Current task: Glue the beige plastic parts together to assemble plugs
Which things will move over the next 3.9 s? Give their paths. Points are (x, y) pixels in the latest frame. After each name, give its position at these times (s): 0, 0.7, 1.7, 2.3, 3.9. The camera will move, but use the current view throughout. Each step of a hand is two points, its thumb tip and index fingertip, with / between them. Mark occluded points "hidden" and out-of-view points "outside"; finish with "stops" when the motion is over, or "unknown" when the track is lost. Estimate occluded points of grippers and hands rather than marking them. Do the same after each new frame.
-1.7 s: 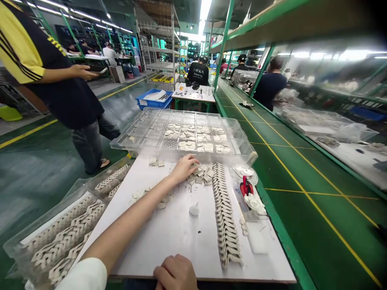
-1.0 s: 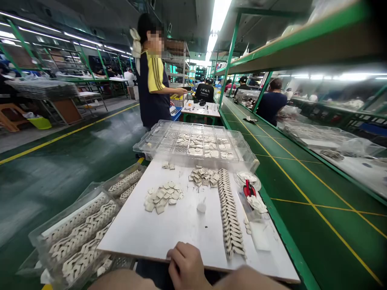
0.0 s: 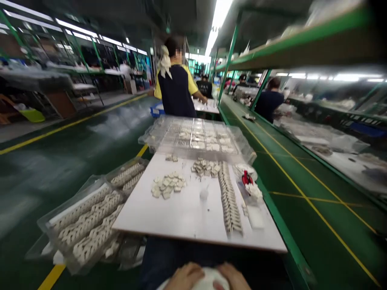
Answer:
white paper tissue: hidden outside (213, 263) (202, 256) (187, 236)

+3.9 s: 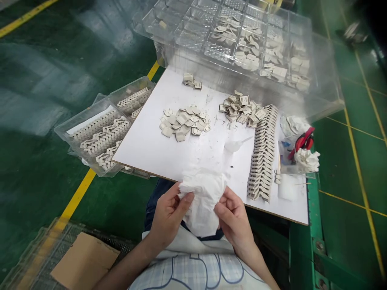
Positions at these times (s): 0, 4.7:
white paper tissue: (203, 200) (167, 197)
left hand: (194, 191)/(199, 191) (167, 189)/(168, 190)
right hand: (218, 202)/(204, 196) (163, 196)/(173, 179)

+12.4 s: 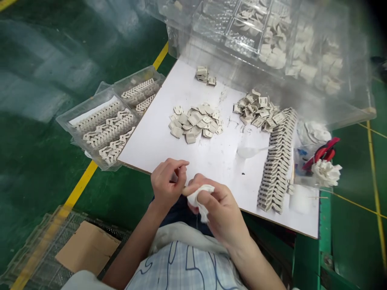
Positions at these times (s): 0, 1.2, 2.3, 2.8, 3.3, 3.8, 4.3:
white paper tissue: (201, 199) hidden hidden hidden (233, 239) (213, 194) (216, 194)

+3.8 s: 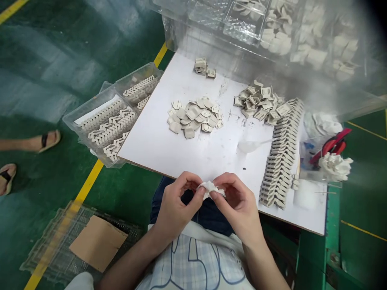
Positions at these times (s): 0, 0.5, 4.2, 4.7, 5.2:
white paper tissue: (211, 189) (214, 189) hidden (259, 229) hidden
left hand: (204, 186)/(203, 189) (208, 187)/(206, 189) (194, 159)/(199, 160) stops

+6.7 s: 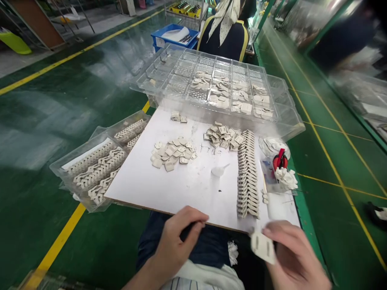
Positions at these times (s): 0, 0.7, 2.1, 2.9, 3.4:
beige slotted plastic plug part: (263, 246) (176, 192) (189, 181) stops
left hand: (196, 217)/(206, 219) (171, 187)/(184, 187) (183, 175)/(195, 176) (185, 177)/(196, 180) (185, 177)/(195, 181)
right hand: (260, 238)/(260, 234) (219, 195)/(217, 185) (221, 153)/(220, 170) (222, 161)/(220, 177) (219, 162)/(218, 178)

